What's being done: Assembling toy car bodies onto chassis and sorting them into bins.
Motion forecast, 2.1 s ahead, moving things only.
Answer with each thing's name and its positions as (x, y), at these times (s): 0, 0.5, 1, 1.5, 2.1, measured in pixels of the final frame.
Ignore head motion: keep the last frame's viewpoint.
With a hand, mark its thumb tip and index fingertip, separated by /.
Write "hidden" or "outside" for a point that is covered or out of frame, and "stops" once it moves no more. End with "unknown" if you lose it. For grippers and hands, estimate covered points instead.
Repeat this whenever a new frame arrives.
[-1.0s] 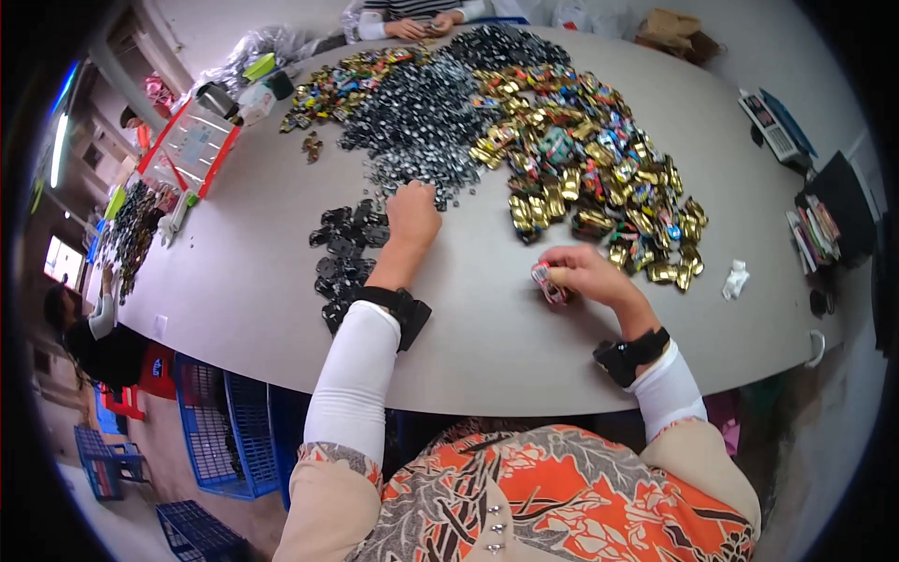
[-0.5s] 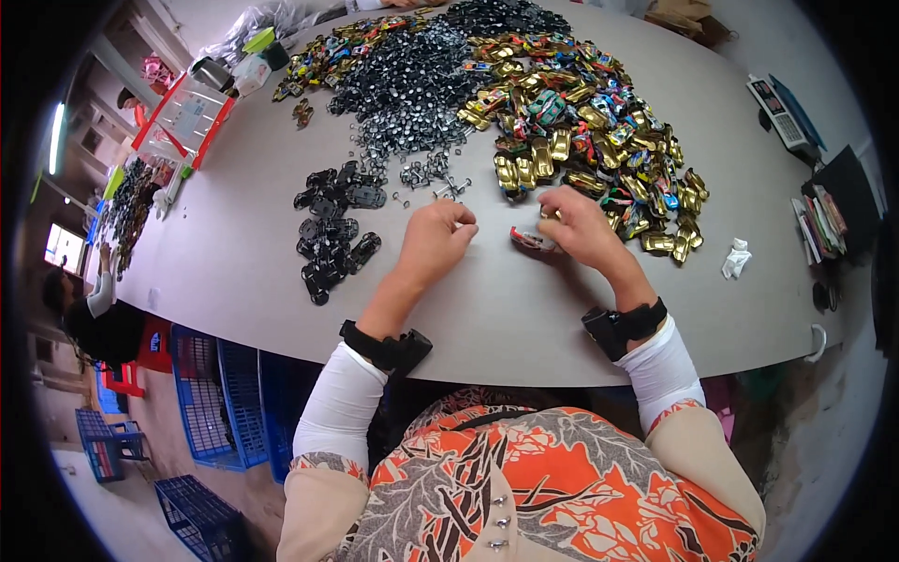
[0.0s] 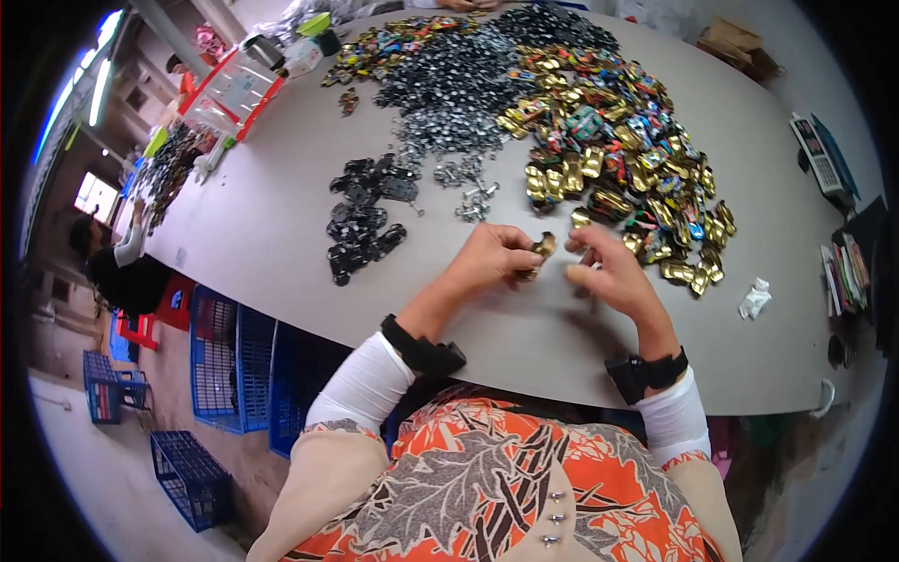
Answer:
red and gold toy car body: (537, 256) (517, 268) (541, 260) (544, 259) (545, 267)
black toy car chassis: (389, 239) (389, 239) (429, 240) stops
left hand: (542, 257)/(530, 260) (483, 276)/(475, 265) (428, 250)/(419, 239) (466, 170)/(465, 168) (474, 153)/(480, 138)
right hand: (571, 269)/(571, 240) (523, 260)/(527, 243) (541, 269)/(548, 260) (538, 266)/(546, 258) (543, 273)/(548, 263)

